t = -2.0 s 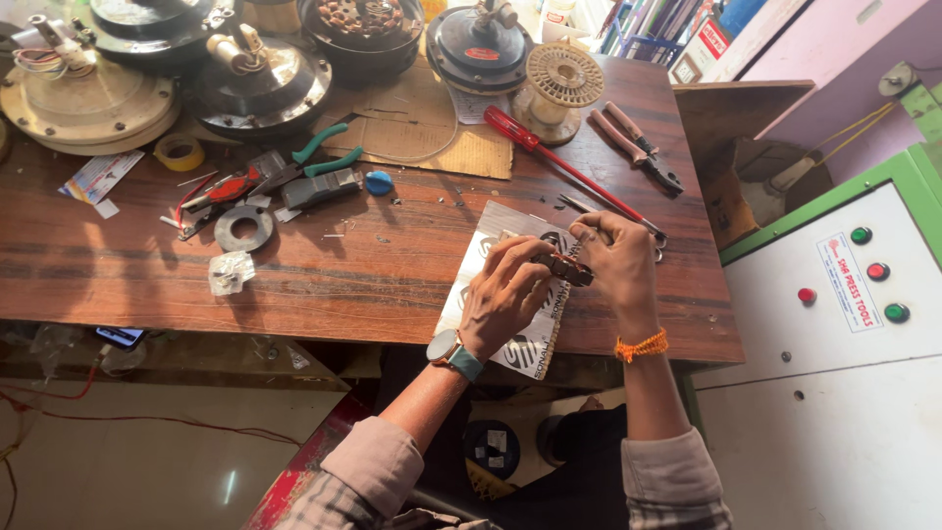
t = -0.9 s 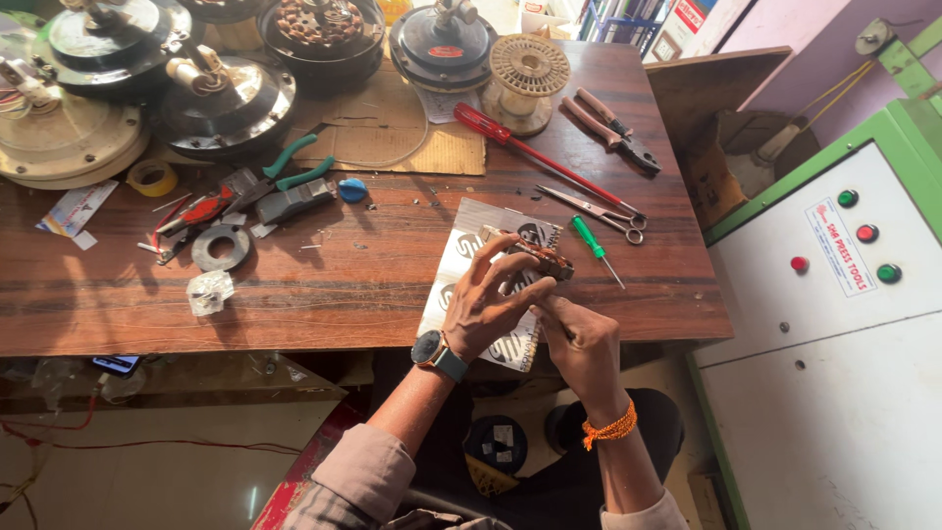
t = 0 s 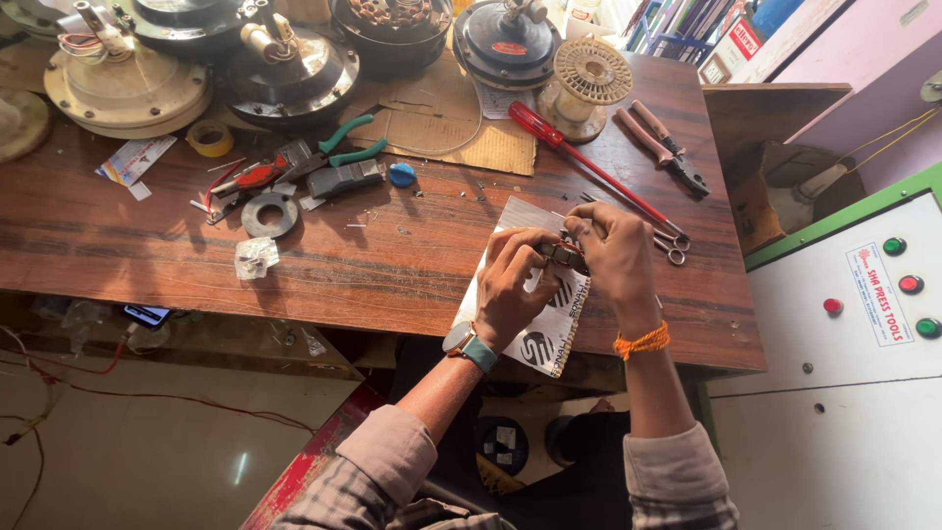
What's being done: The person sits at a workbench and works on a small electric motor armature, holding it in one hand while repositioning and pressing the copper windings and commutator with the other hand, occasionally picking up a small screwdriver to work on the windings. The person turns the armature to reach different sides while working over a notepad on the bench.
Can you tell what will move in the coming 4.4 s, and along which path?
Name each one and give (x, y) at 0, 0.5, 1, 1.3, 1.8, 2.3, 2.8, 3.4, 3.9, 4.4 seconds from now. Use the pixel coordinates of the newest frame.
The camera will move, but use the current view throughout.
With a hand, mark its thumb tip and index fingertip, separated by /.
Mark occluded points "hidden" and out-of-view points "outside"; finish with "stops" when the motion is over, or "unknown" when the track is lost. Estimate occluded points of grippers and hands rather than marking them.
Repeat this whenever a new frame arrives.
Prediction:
small motor armature with copper windings: (558, 255) (578, 263) (577, 263) (578, 264) (579, 268) (556, 253) (580, 269) (579, 265) (583, 269) (564, 256)
left hand: (554, 266)/(540, 266) (550, 275)/(593, 255) (549, 276)/(582, 252) (562, 283)/(596, 273) (573, 290)/(563, 284) (557, 274)/(547, 265) (584, 293)/(597, 262) (580, 292)/(585, 253) (578, 297)/(576, 290) (555, 267)/(548, 268)
right hand: (572, 220)/(573, 214) (625, 277)/(624, 266) (591, 295)/(590, 278) (580, 297)/(575, 281) (588, 311)/(592, 300) (564, 236)/(569, 225) (616, 251)/(619, 245) (592, 293)/(594, 278) (589, 325)/(587, 308) (571, 247)/(580, 243)

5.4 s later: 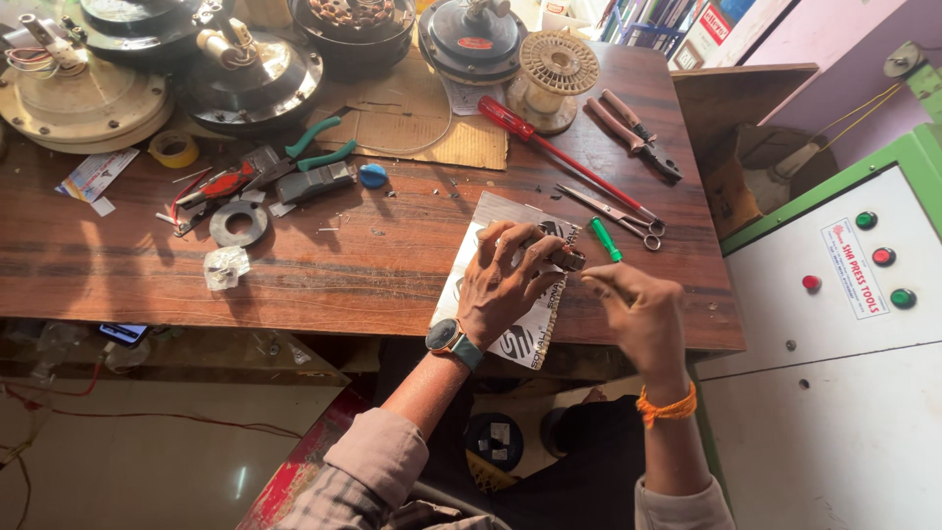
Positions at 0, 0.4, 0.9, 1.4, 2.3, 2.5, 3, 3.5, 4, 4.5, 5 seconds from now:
small motor armature with copper windings: (551, 255) (550, 254) (552, 255) (556, 259) (554, 256) (554, 257) (555, 259) (555, 257) (521, 242) (533, 242) (547, 250)
left hand: (558, 278)/(559, 239) (553, 277)/(558, 238) (542, 280)/(570, 270) (546, 277)/(547, 280) (558, 278)/(561, 249) (565, 283)/(569, 249) (547, 289)/(574, 278) (547, 274)/(542, 272) (524, 254)/(516, 249) (521, 250)/(517, 241) (537, 264)/(566, 240)
right hand: (588, 279)/(584, 270) (574, 287)/(567, 272) (557, 297)/(553, 287) (562, 311)/(562, 296) (592, 226)/(596, 222) (614, 264)/(615, 255) (556, 296)/(555, 279) (566, 295)/(567, 288) (526, 228)/(533, 221) (546, 213)/(552, 210) (579, 260)/(585, 247)

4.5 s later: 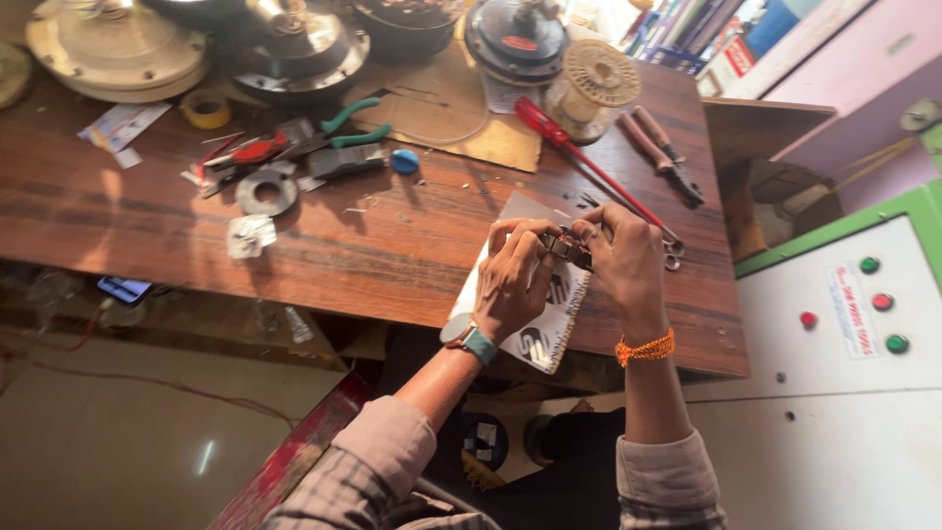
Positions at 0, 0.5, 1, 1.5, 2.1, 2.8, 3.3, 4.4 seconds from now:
small motor armature with copper windings: (562, 247) (573, 258) (575, 258) (573, 254) (565, 246) (565, 238) (553, 247) (581, 252)
left hand: (549, 255)/(547, 245) (560, 270)/(595, 250) (554, 270)/(591, 249) (543, 268)/(576, 238) (535, 263)/(581, 235) (525, 269)/(556, 241) (528, 294)/(564, 270) (573, 280)/(565, 280)
right hand: (577, 220)/(582, 218) (606, 271)/(613, 258) (584, 288)/(590, 277) (573, 286)/(571, 274) (567, 292)/(549, 300) (529, 301)/(532, 304) (534, 321)/(532, 308) (580, 318)/(557, 313)

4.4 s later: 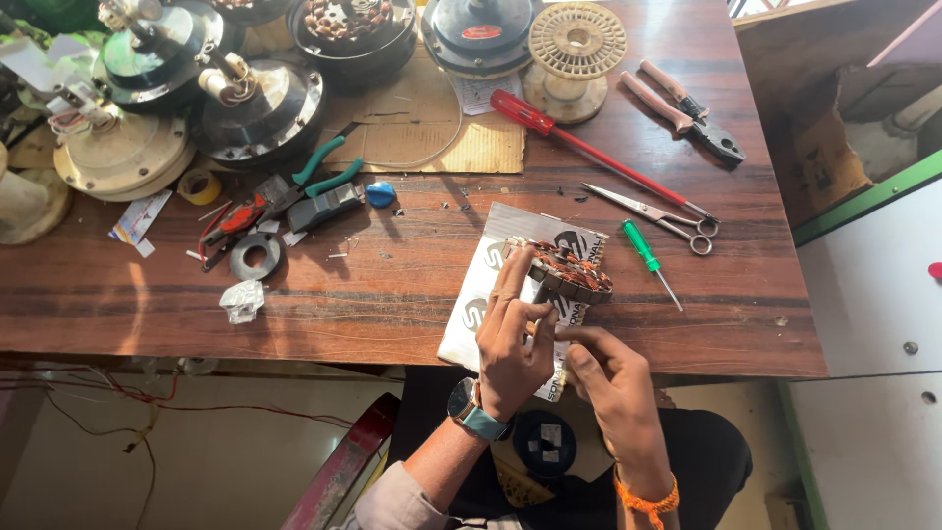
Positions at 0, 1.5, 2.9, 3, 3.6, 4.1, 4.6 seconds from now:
left hand: (553, 307)/(542, 308) (567, 300)/(574, 260) (551, 302)/(534, 305) (543, 301)/(530, 305) (553, 291)/(543, 272) (589, 321)/(581, 272) (563, 306)/(571, 269)
right hand: (572, 346)/(552, 339) (613, 240)/(618, 241) (558, 336)/(562, 329) (563, 312)/(569, 307) (590, 237)/(594, 235) (609, 332)/(613, 326) (573, 332)/(573, 323)

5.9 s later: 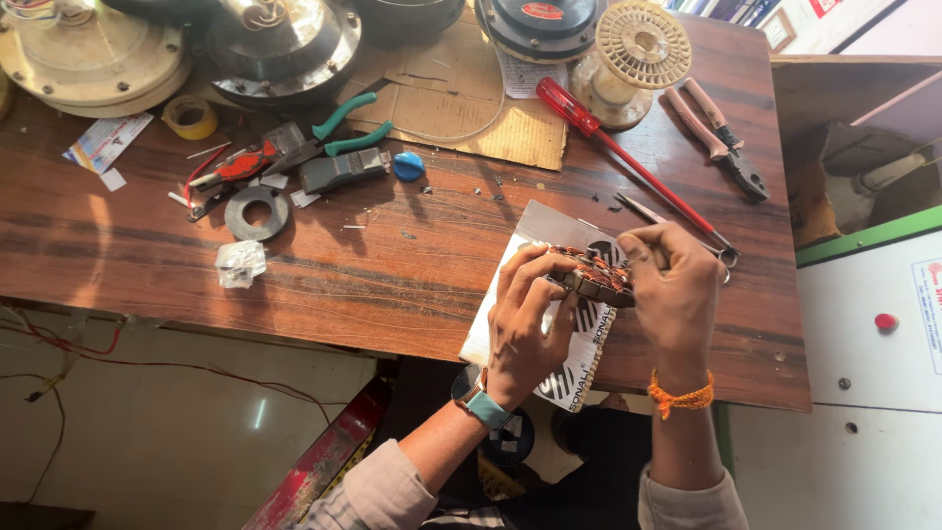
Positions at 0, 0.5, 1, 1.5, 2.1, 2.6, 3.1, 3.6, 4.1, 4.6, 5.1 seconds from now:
small motor armature with copper windings: (584, 275) (595, 277) (600, 280) (601, 285) (581, 281) (600, 287) (606, 289) (604, 286) (602, 289) (597, 285) (604, 286)
left hand: (570, 296)/(561, 297) (564, 307)/(619, 278) (573, 318)/(630, 307) (591, 334)/(613, 330) (587, 304)/(580, 302) (605, 323)/(632, 282) (621, 323)/(623, 278) (591, 326)/(620, 324) (590, 310)/(575, 311) (591, 306)/(580, 295) (570, 307)/(623, 277)
right hand: (626, 236)/(627, 239) (659, 335)/(659, 325) (591, 346)/(585, 342) (585, 366)/(584, 358) (606, 280)/(614, 274) (632, 252)/(635, 252) (633, 323)/(637, 308) (600, 337)/(600, 322) (610, 314)/(613, 305) (615, 239)/(618, 231) (644, 327)/(647, 309)

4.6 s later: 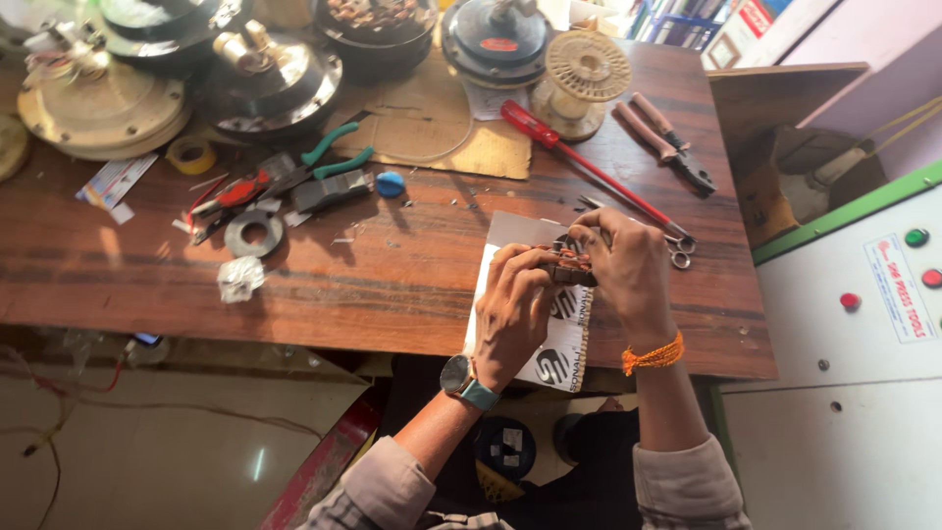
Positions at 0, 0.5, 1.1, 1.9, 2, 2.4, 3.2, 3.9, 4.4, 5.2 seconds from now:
left hand: (560, 286)/(548, 275) (543, 292)/(584, 257) (554, 306)/(595, 297) (551, 288)/(545, 286) (550, 288)/(545, 285) (551, 285)/(542, 282) (571, 303)/(574, 260) (568, 292)/(553, 298) (561, 287)/(551, 287) (546, 304)/(586, 263)
right hand: (575, 225)/(577, 218) (609, 301)/(609, 284) (580, 322)/(573, 300) (573, 270)/(581, 261) (568, 261)/(576, 252) (574, 223)/(576, 214) (590, 306)/(586, 291) (584, 311)/(588, 304) (576, 245)/(583, 246) (593, 313)/(588, 307)

